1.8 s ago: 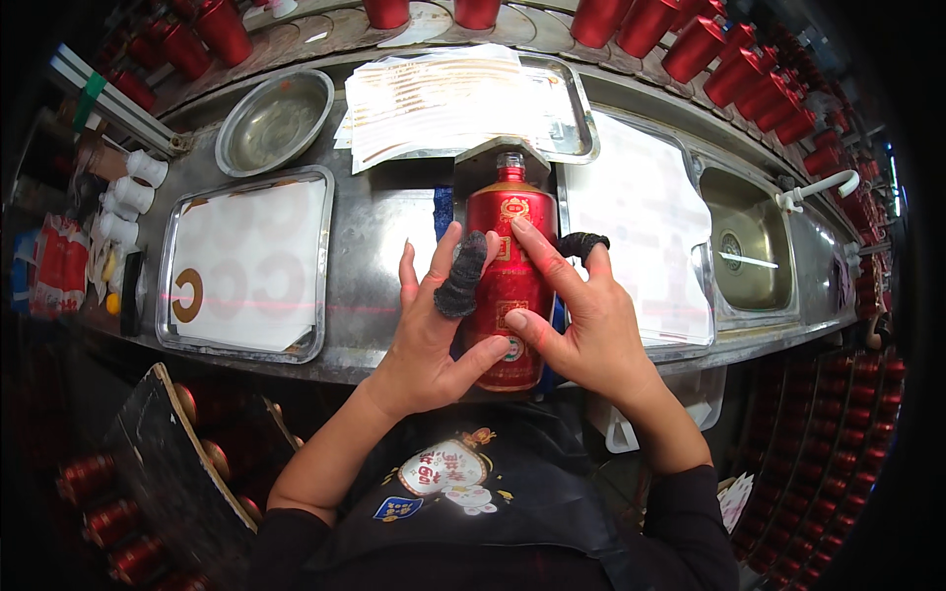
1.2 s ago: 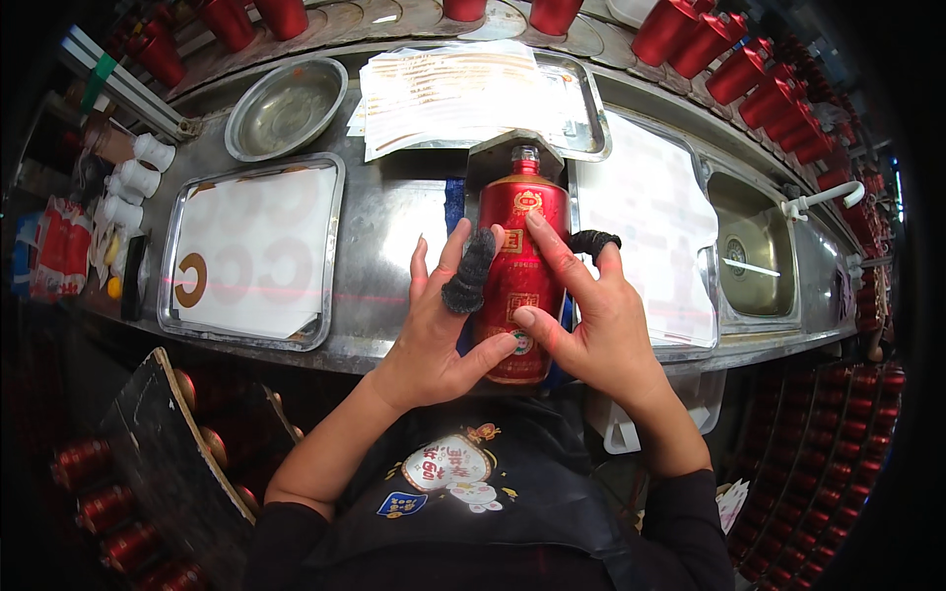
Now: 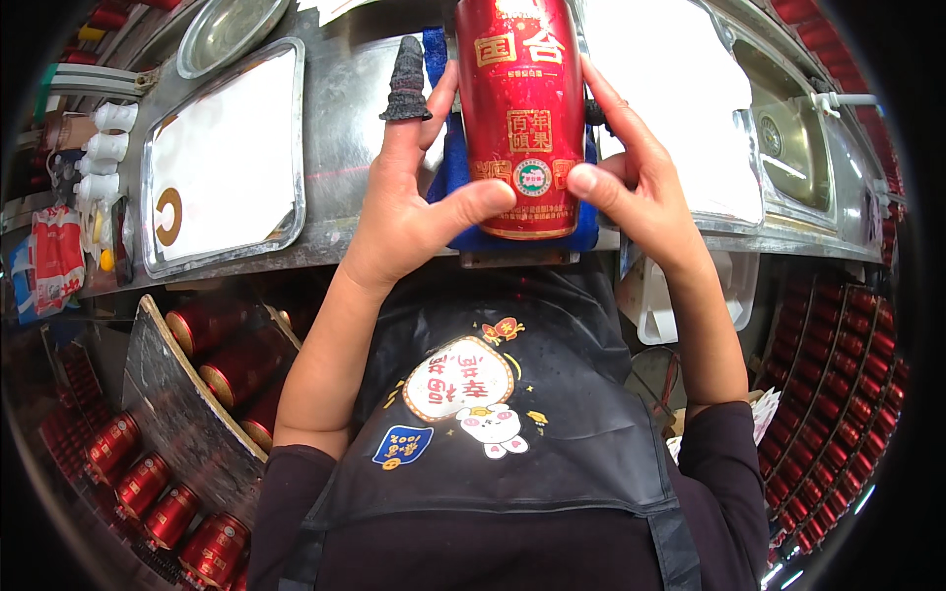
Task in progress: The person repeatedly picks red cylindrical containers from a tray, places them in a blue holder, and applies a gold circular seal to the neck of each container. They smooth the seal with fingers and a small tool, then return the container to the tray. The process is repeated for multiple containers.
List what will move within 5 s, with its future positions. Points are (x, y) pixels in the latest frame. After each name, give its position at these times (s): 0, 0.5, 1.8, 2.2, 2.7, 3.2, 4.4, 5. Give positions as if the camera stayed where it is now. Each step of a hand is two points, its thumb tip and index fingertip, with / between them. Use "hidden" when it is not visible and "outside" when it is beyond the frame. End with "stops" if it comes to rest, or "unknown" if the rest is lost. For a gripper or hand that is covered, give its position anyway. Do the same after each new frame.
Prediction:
dark blue scraper card: hidden hidden hidden hidden hidden hidden outside (644, 43)
left hand: (510, 194)/(448, 72) (503, 186)/(439, 63) (527, 203)/(488, 72) (528, 203)/(483, 65) (530, 195)/(486, 61) (519, 189)/(472, 59) (542, 229)/(452, 79) (520, 148)/(450, 64)
right hand: (562, 182)/(585, 68) (573, 169)/(594, 58) (544, 181)/(546, 66) (551, 178)/(554, 63) (553, 166)/(554, 61) (565, 199)/(571, 89) outside (619, 43)/(634, 32)

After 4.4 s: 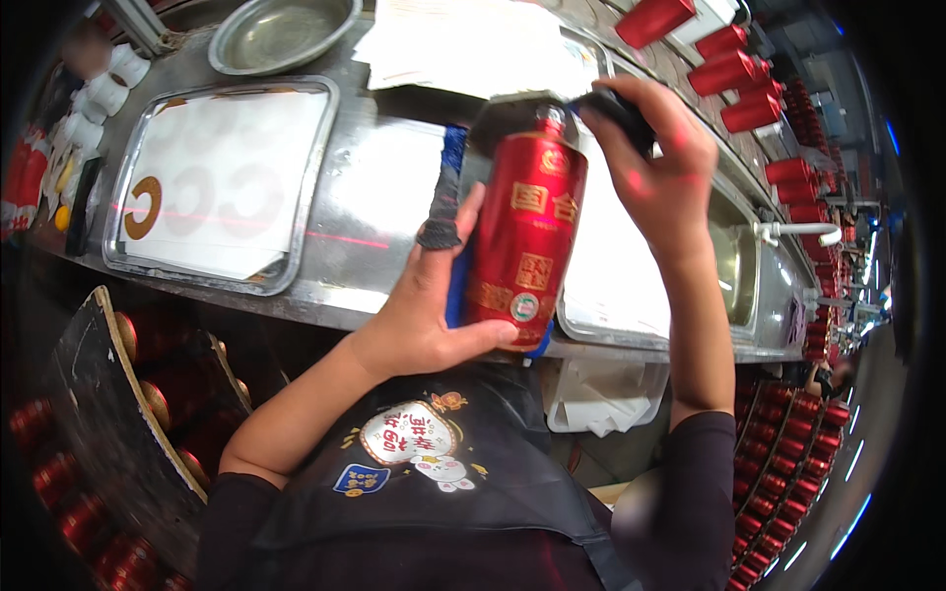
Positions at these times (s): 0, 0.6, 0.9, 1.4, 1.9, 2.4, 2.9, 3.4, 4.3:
red bottle with gold lettering: (528, 233) (531, 235) (524, 235) (524, 219) (522, 225) (514, 228) (497, 220) stops
dark blue scraper card: (609, 118) (631, 207) (571, 208) (536, 263) (518, 336) (491, 383) (547, 313) (568, 307) (533, 323)
left hand: (508, 335)/(471, 191) (512, 270)/(470, 173) (504, 269)/(466, 179) (438, 222)/(434, 178) (445, 331)/(459, 187) (512, 346)/(477, 188) (498, 344)/(467, 204) (486, 333)/(466, 197) (499, 336)/(476, 206)
right hand: (575, 150)/(579, 123) (613, 202)/(627, 196) (587, 186)/(602, 177) (501, 340)/(497, 331) (527, 351)/(535, 344) (497, 360)/(511, 354) (550, 303)/(563, 308) (571, 292)/(580, 297) (554, 342)/(561, 331)

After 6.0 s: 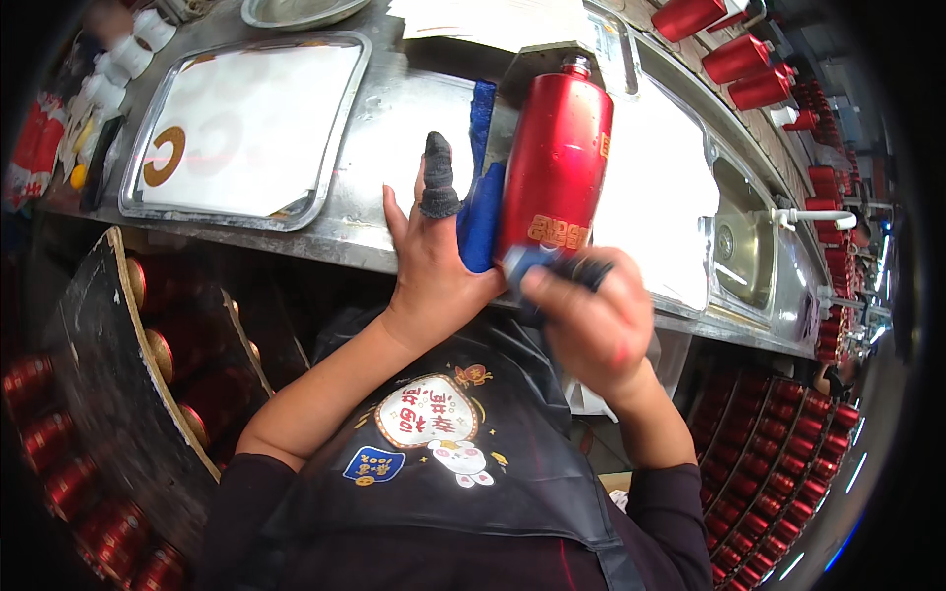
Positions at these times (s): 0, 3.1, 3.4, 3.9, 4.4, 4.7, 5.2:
red bottle with gold lettering: (556, 170) (565, 160) (571, 180) (58, 460) (88, 479) (88, 479) hidden
left hand: (528, 271)/(445, 150) (590, 54)/(554, 53) (573, 55)/(528, 41) unknown
right hand: (557, 286)/(549, 261) (574, 248)/(618, 182) (551, 299)/(620, 186) (453, 294)/(392, 160) (497, 203)/(482, 107) (503, 232)/(487, 143) (558, 258)/(554, 194)

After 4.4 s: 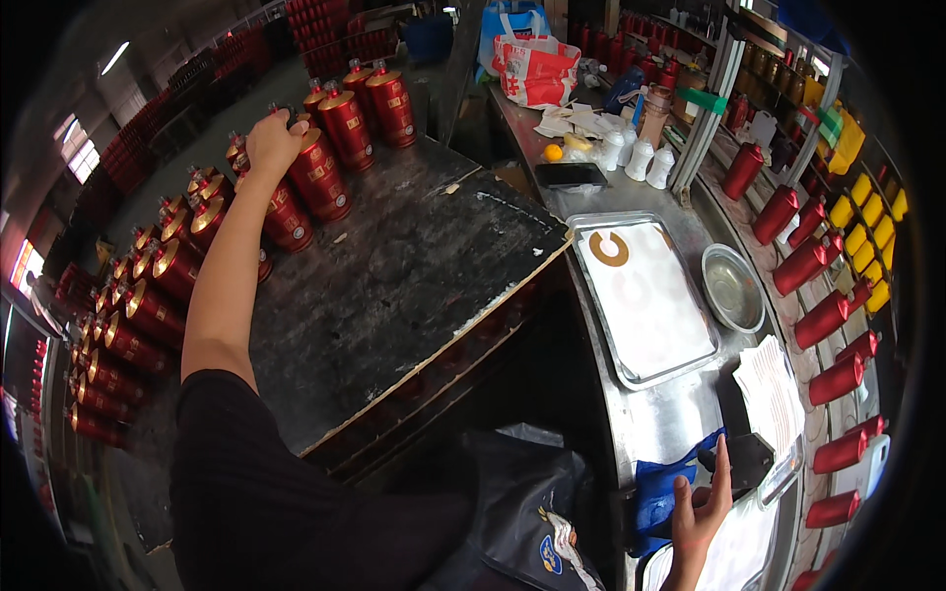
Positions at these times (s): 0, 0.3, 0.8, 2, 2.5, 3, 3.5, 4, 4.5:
plain red bottle: hidden hidden (847, 333) (773, 311) (753, 346) (753, 366) (750, 371) (737, 367) (733, 372)
large white cover sheet: (735, 550) (735, 550) (735, 550) (735, 550) (735, 550) (724, 551) (720, 552) (720, 588) (765, 555)
left hand: (301, 123)/(286, 121) (302, 121)/(287, 117) (726, 259)/(716, 239) (767, 235)/(753, 249) (725, 376)/(741, 320) (706, 391)/(732, 334) (700, 385)/(730, 323) (696, 391)/(722, 330) (697, 385)/(727, 331)
right hand: (682, 479)/(723, 440) (665, 492)/(706, 454) (670, 524)/(697, 501) (712, 479)/(739, 460) (694, 375)/(742, 373) (667, 554)/(690, 541) (665, 556)/(673, 554) unknown

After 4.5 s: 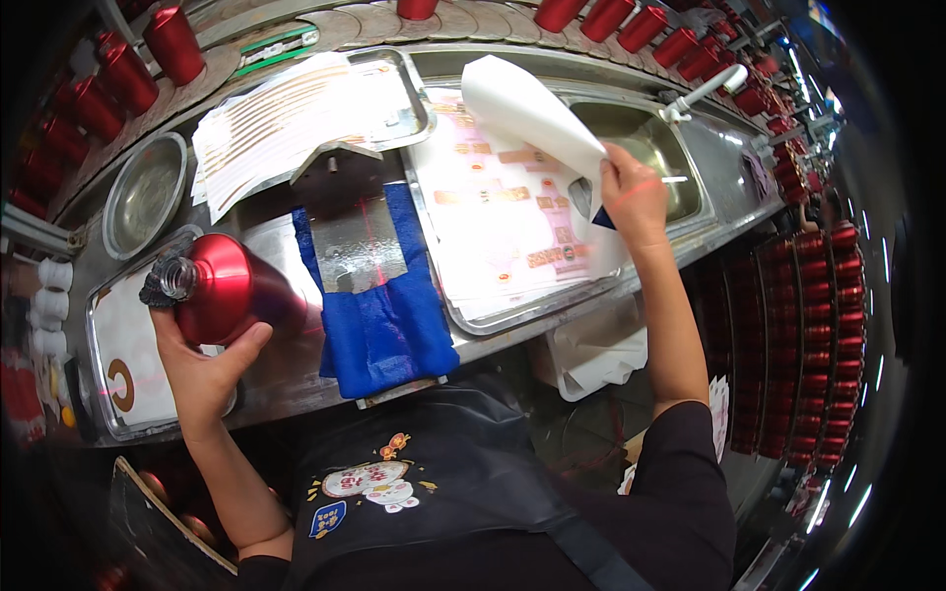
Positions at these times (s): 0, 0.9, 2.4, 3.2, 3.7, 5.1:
dark blue scraper card: (605, 216) (642, 321) hidden (314, 149) (124, 238) outside
large white cover sheet: (535, 121) (593, 349) hidden hidden hidden hidden
white cover sheet: (133, 347) (133, 347) (193, 320) (168, 332) (118, 324) (98, 32)
gold C-shaped seal: (121, 384) (121, 384) (121, 384) (111, 385) hidden (84, 179)
left hand: (256, 329)/(188, 265) (263, 326)/(196, 271) (99, 321)/(93, 310) (75, 327)/(71, 322) (31, 300)/(24, 289) (83, 190)/(73, 198)
right hand: (608, 159)/(600, 142) (660, 279)/(665, 266) (419, 255)/(427, 194) (234, 107)/(206, 76) (83, 285)/(72, 266) unknown

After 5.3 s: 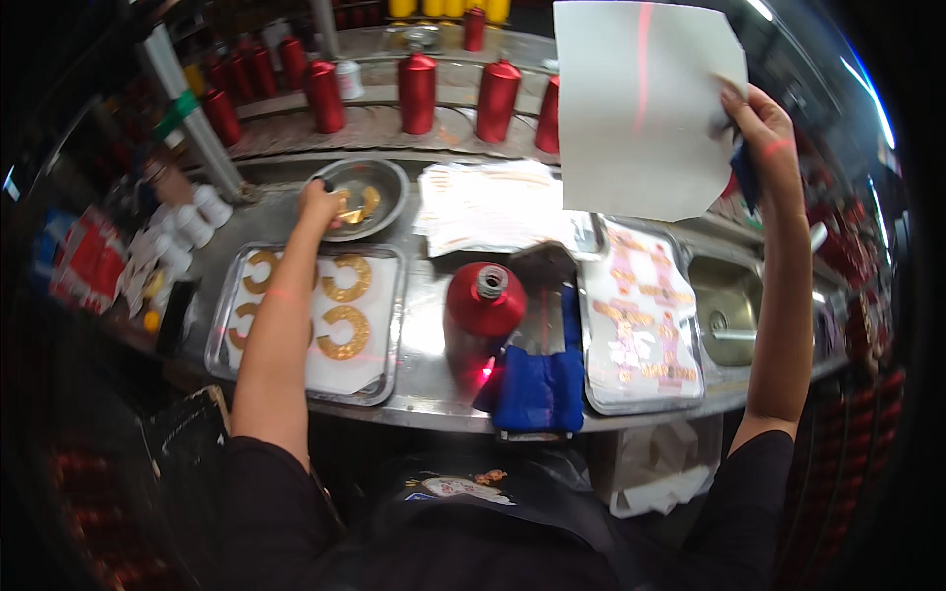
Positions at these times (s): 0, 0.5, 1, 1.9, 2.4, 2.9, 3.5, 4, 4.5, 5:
dark blue scraper card: (745, 170) (735, 494) (716, 404) (559, 423) (546, 411) (540, 375) (536, 378) stops
white cover sheet: (647, 111) (728, 457) (659, 455) (659, 455) hidden hidden hidden hidden hidden hidden
gold C-shaped seal: (355, 204) (309, 186) (362, 169) (518, 359) (511, 351) (512, 323) (505, 329) stops
left hand: (331, 198)/(327, 189) (284, 165)/(275, 165) (327, 158)/(317, 154) (499, 372)/(468, 326) (478, 343)/(462, 326) (454, 299)/(467, 265) (465, 314)/(458, 277) (477, 323)/(461, 277) stops
right hand: (723, 88)/(708, 86) (755, 477)/(749, 482) (728, 366)/(728, 352) (545, 362)/(550, 303) (544, 344)/(570, 276) (550, 305)/(566, 257) (522, 311)/(564, 251) (525, 308)/(566, 248) (517, 313)/(558, 247) (516, 313)/(559, 245)

